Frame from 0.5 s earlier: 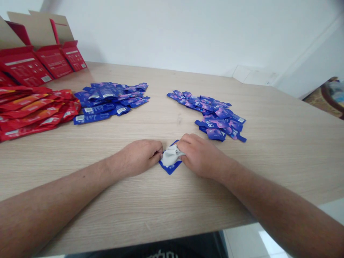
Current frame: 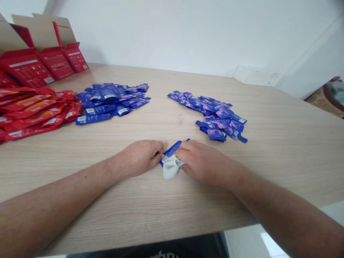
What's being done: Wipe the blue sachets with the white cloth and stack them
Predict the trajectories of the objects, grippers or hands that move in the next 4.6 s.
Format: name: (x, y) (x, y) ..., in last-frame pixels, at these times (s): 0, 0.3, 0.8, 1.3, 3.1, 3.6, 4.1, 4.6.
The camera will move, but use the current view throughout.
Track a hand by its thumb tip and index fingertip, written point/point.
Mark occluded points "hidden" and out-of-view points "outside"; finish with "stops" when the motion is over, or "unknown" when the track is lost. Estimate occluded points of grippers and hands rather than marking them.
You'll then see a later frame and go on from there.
white cloth: (171, 167) (169, 164) (171, 168) (178, 148) (177, 153) (176, 156) stops
right hand: (182, 161)/(181, 159) (181, 160)/(179, 158) (181, 160)/(180, 159) (185, 153)/(184, 151) (187, 155)/(186, 154) (185, 157)/(183, 154) stops

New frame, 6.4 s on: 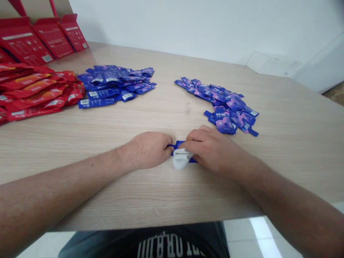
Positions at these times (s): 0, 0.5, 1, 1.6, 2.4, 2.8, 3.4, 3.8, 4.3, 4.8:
white cloth: (181, 158) (184, 152) (194, 159) (175, 155) (176, 178) (182, 173) (175, 175) (176, 183) (184, 164) (178, 161)
blue sachet: (187, 152) (181, 145) (181, 152) (178, 157) (175, 152) (174, 154) (170, 155) (173, 152) (174, 158) (172, 159)
left hand: (171, 148)/(165, 153) (171, 134)/(166, 135) (173, 146)/(170, 150) stops
right hand: (192, 153)/(185, 153) (194, 156)/(194, 153) (186, 150)/(185, 147) (189, 151)/(181, 148) (185, 157)/(174, 161) (183, 160)/(176, 163) (182, 160)/(174, 163) (182, 163)/(174, 166) (185, 157)/(177, 160) (186, 154)/(179, 156)

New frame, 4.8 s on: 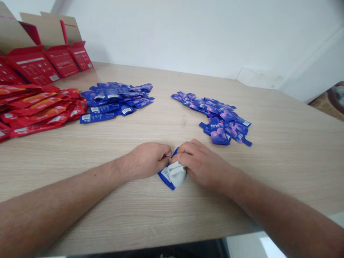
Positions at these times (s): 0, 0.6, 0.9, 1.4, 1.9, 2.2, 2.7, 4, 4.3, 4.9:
white cloth: (176, 173) (181, 179) (178, 192) (179, 167) (175, 187) (175, 175) (175, 187) (176, 185) (172, 189) (176, 166)
right hand: (183, 166)/(177, 168) (183, 171)/(177, 172) (183, 175)/(176, 177) (186, 165)/(179, 166) (184, 171)/(178, 172) (184, 167)/(179, 168) (183, 175)/(178, 176) (184, 171)/(178, 172) (181, 172)/(176, 173) (185, 164)/(180, 164)

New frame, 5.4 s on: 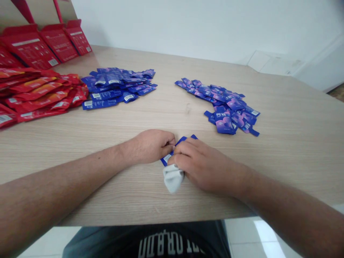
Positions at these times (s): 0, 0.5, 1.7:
white cloth: (173, 178) (180, 164) (199, 127)
left hand: (172, 147)/(172, 151) (172, 147)/(172, 150) (172, 140)/(169, 144)
right hand: (184, 161)/(179, 162) (186, 159)/(181, 159) (204, 133)/(195, 126)

